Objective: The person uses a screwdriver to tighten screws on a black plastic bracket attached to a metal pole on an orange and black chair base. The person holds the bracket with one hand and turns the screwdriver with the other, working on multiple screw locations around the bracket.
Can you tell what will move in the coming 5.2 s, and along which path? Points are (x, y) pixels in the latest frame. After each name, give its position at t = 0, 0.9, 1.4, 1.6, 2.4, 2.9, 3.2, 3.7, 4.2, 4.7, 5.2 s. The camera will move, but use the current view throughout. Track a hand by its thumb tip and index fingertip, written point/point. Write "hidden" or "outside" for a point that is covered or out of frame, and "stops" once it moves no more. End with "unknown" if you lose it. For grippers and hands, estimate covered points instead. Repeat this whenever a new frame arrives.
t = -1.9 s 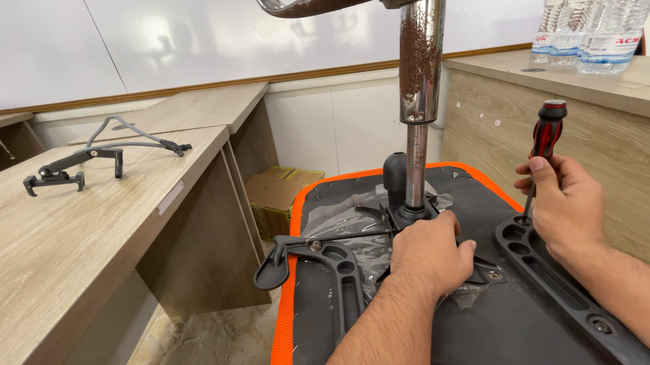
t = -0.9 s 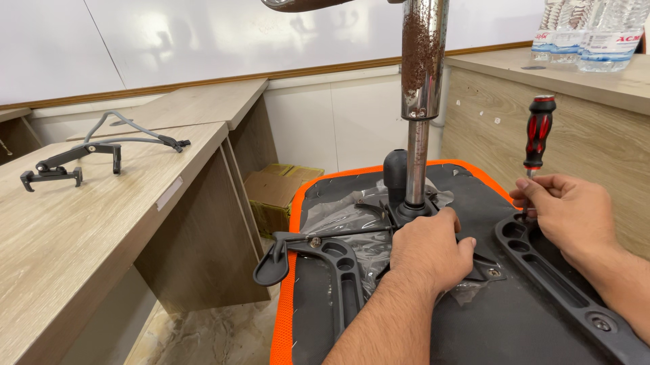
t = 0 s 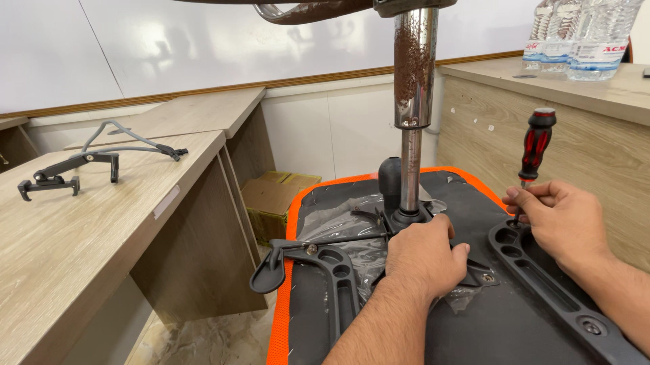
red and black screwdriver: (529, 170) (521, 167) (543, 167) (530, 168) (535, 166) (534, 166) (539, 164) (538, 165) (524, 167) (536, 165) (543, 166)

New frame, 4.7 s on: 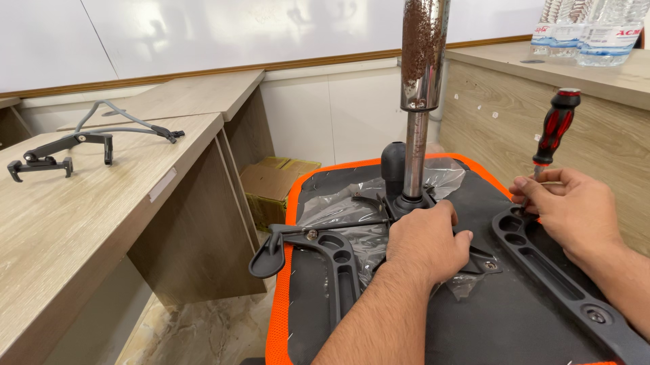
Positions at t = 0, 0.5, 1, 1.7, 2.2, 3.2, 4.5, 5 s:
red and black screwdriver: (543, 154) (550, 155) (535, 156) (550, 154) (553, 149) (455, 232) stops
left hand: (467, 238)/(447, 225) (468, 238)/(448, 225) (467, 237)/(447, 224) (467, 236)/(448, 224) (475, 223)/(453, 218) (460, 192)/(454, 225) stops
right hand: (524, 183)/(530, 183) (531, 180)/(520, 184) (521, 184)/(530, 183) (534, 175)/(533, 177) (537, 173)/(524, 171) (518, 211)/(533, 212) (515, 210)/(522, 210) (518, 212)/(528, 210)

